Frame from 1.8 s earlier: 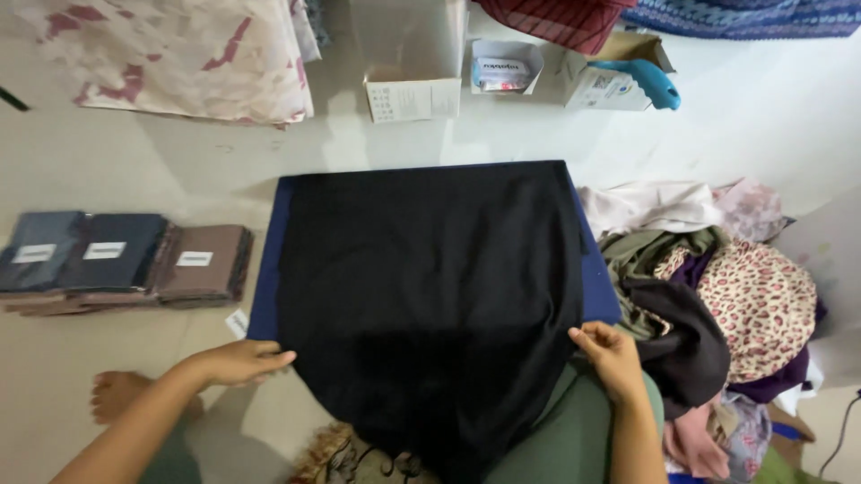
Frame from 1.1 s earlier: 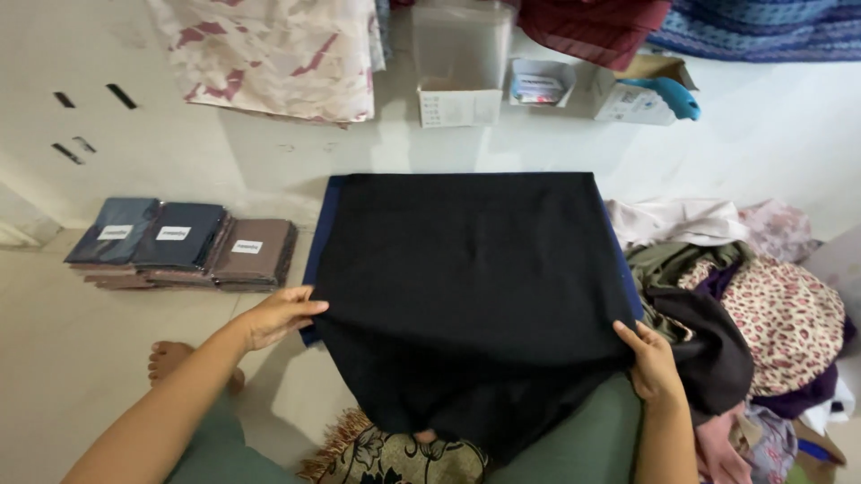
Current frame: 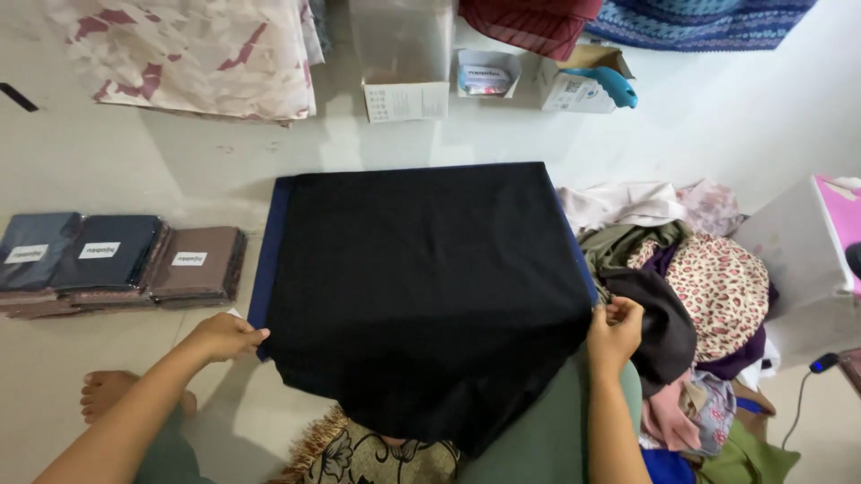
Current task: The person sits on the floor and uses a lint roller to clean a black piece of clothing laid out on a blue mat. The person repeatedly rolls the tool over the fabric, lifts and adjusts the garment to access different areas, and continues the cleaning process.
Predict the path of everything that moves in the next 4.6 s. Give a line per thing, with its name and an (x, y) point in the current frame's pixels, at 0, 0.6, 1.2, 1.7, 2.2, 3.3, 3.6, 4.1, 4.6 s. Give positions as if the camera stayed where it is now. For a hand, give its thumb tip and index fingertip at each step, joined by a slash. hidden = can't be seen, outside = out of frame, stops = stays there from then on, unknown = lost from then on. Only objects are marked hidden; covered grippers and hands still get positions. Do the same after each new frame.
black cloth garment: (428, 293) (430, 288) (430, 271) (429, 275) (426, 276) (431, 281) (433, 271) stops
blue lint roller: (603, 82) (603, 82) (603, 82) (603, 82) (590, 67) (316, 243) (406, 301) (327, 175) (439, 287)
left hand: (269, 334)/(257, 343) (344, 271)/(333, 241) (390, 246)/(389, 220) (316, 236)/(307, 217) (302, 260)/(295, 236) (286, 256)/(278, 231) (326, 265)/(316, 239) stops
right hand: (600, 307)/(617, 300) (419, 269)/(416, 244) (415, 242)/(411, 220) (561, 185)/(569, 175) (615, 84)/(614, 70) (347, 266)/(339, 245) (434, 344)/(430, 315) (345, 199)/(346, 180) (462, 331)/(468, 299)

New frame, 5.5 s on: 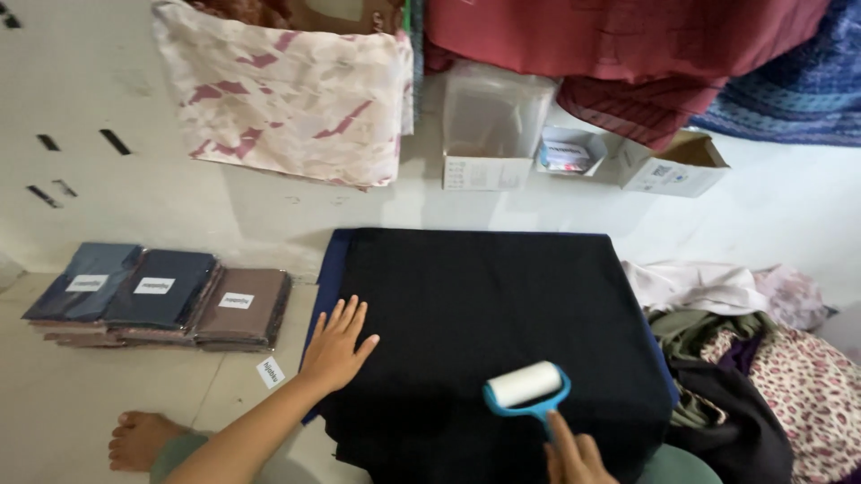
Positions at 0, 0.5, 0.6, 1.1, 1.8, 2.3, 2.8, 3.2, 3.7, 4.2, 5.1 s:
black cloth garment: (491, 350) (481, 349) (482, 350) (483, 355) (478, 349) (472, 349) (473, 346) (470, 348) (473, 345) (472, 325) (479, 372)
blue lint roller: (530, 393) (492, 236) (493, 240) (581, 383) (559, 296) (603, 312) (591, 264) (647, 389) (607, 241) (650, 184) (672, 161)
left hand: (377, 337)/(364, 303) (374, 337)/(361, 303) (374, 337)/(362, 302) (374, 338)/(363, 303) (371, 337)/(361, 301) (372, 336)/(361, 301) (372, 335)/(361, 300) (372, 335)/(359, 301) (372, 339)/(361, 303) (365, 333)/(359, 304) (320, 408)/(308, 428)
right hand: (553, 445)/(557, 410) (495, 259)/(502, 239) (497, 263)/(504, 244) (594, 437)/(606, 400) (564, 336)/(574, 312) (614, 352)/(622, 324) (596, 294)/(604, 273) (659, 449)/(675, 411) (614, 262)/(625, 243) (686, 231)/(689, 202) (660, 369)/(679, 401)

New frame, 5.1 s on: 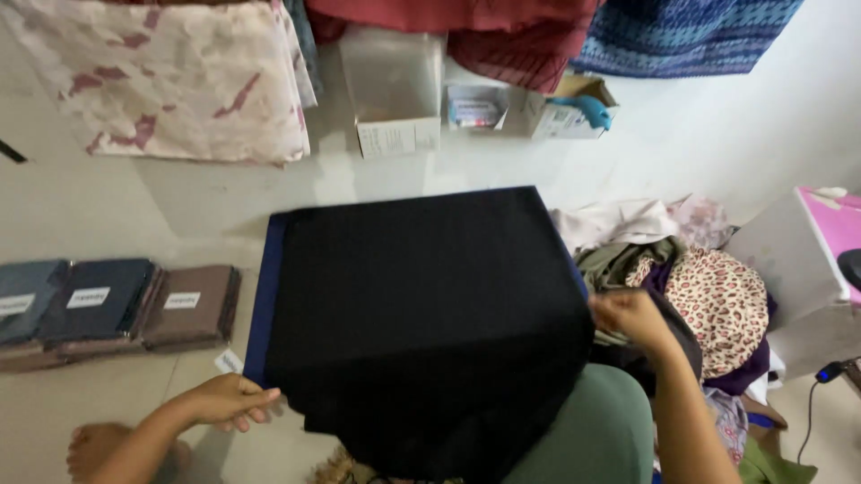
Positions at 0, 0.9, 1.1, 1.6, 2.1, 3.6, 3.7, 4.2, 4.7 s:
black cloth garment: (428, 329) (433, 334) (433, 330) (425, 266) (417, 269) (409, 267) (411, 267) (410, 274) (422, 270)
blue lint roller: (585, 109) (585, 109) (585, 109) (585, 109) (585, 109) (585, 109) (585, 109) (585, 109) (571, 98)
left hand: (277, 388)/(270, 410) (270, 406)/(237, 399) (243, 363)/(245, 338) (236, 220)/(240, 224) (283, 228)/(275, 231) (324, 299)/(316, 269) (327, 299)/(318, 265) (328, 308)/(318, 272) (313, 309)/(303, 276)
right hand: (590, 299)/(609, 325) (597, 354)/(582, 344) (618, 323)/(618, 324) (576, 182)/(581, 178) (542, 194)/(547, 197) (425, 288)/(425, 260) (402, 288)/(397, 259) (571, 250)/(562, 228) (591, 115)/(592, 98)

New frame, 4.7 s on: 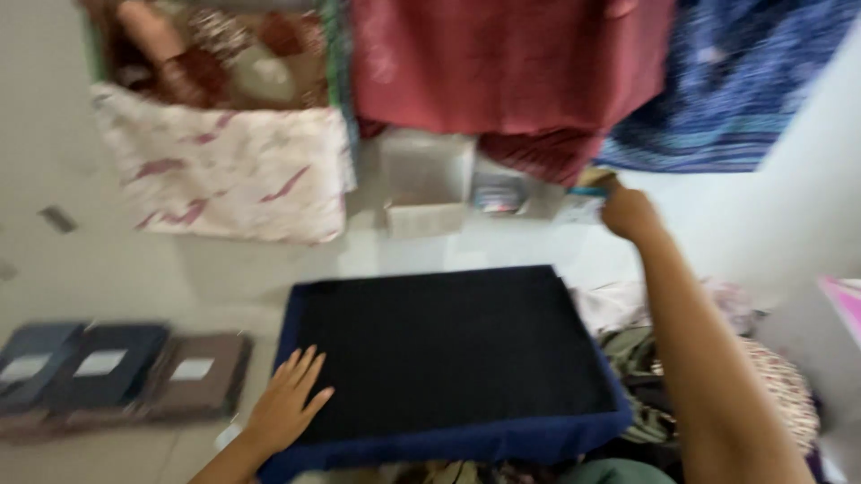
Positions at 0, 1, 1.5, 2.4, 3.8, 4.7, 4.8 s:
black cloth garment: (444, 352) (458, 351) (446, 344) (445, 344) (432, 355) (426, 349) (426, 351)
blue lint roller: (592, 191) (337, 299) (441, 373) (507, 388) (510, 273) (550, 278) (547, 270)
left hand: (331, 392)/(323, 355) (315, 395)/(306, 363) (355, 374)/(340, 344) (359, 382)/(344, 345) (351, 383)/(338, 345) stops
right hand: (612, 208)/(611, 191) (353, 324)/(348, 301) (465, 422)/(456, 385) (527, 453)/(528, 405) (516, 302)/(520, 278) (558, 310)/(564, 285) (557, 299)/(562, 277)

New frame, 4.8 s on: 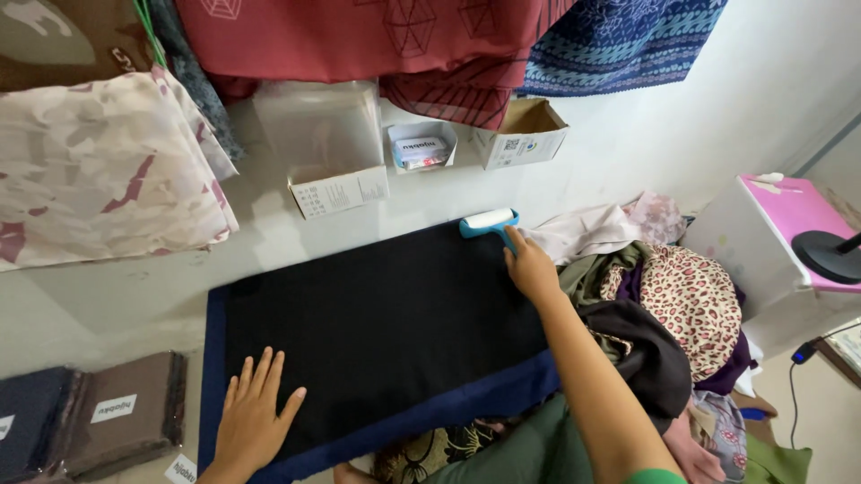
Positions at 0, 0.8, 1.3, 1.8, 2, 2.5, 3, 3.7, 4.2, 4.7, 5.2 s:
black cloth garment: (379, 336) (382, 340) (388, 340) (382, 332) (383, 322) (387, 309) (388, 301) (376, 299) outside (465, 474) (404, 345)
blue lint roller: (491, 225) (574, 298) (533, 128) (552, 139) stops
left hand: (302, 389)/(280, 352) (290, 393)/(276, 354) (260, 445)/(276, 425) (252, 446)/(251, 441) (245, 406)/(242, 404) (236, 401)/(246, 379) (243, 301)/(230, 306) (190, 318)/(182, 311) outside/(194, 478) (159, 457)/(156, 447) (190, 278)/(180, 294)
right hand: (506, 252)/(507, 228) (608, 347)/(610, 315) (550, 150)/(553, 121) (522, 377)/(519, 349) (532, 363)/(525, 344) (543, 302)/(541, 297) (493, 229)/(497, 224) (523, 232)/(515, 216) (602, 341)/(603, 334) (646, 288)/(650, 293) (530, 197)/(531, 188)

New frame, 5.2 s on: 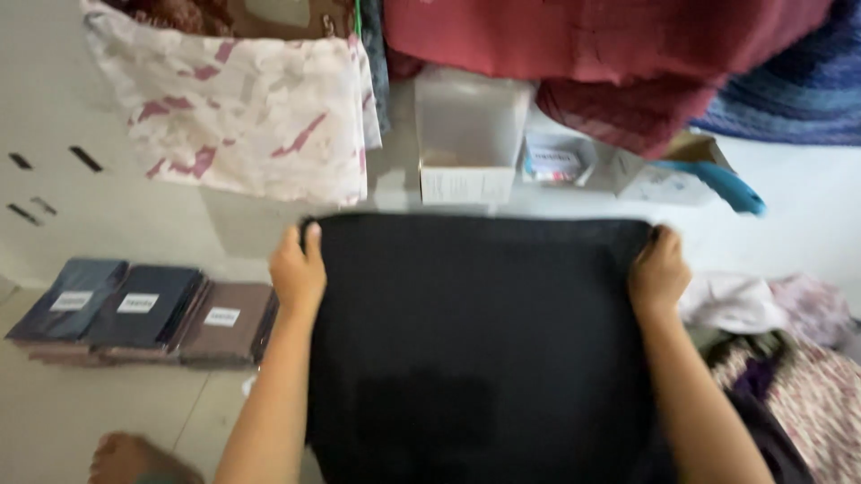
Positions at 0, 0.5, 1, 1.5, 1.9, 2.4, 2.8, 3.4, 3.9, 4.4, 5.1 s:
black cloth garment: (478, 350) (479, 348) (489, 349) (485, 375) (483, 396) (490, 399) (490, 399) (494, 392) (506, 389) (506, 387) (497, 390)
blue lint roller: (713, 179) (713, 179) (713, 179) (713, 179) (713, 179) (724, 145) (385, 371) (392, 386) (390, 274) (444, 385) (441, 255)
left hand: (314, 228)/(302, 238) (352, 255)/(333, 246) (396, 268)/(383, 244) (428, 351)/(424, 313) (313, 400)/(318, 360) (317, 391)/(321, 370) (298, 379)/(304, 367) (320, 361)/(318, 332) (368, 376)/(357, 336) stops
right hand: (656, 241)/(660, 231) (603, 252)/(624, 250) (540, 273)/(547, 249) (496, 350)/(500, 313) (715, 307)/(709, 279) (720, 200)/(741, 163) (409, 410)/(404, 372) (414, 446)/(412, 400) (391, 306)/(401, 280) (459, 453)/(468, 408) (442, 288)/(452, 264)

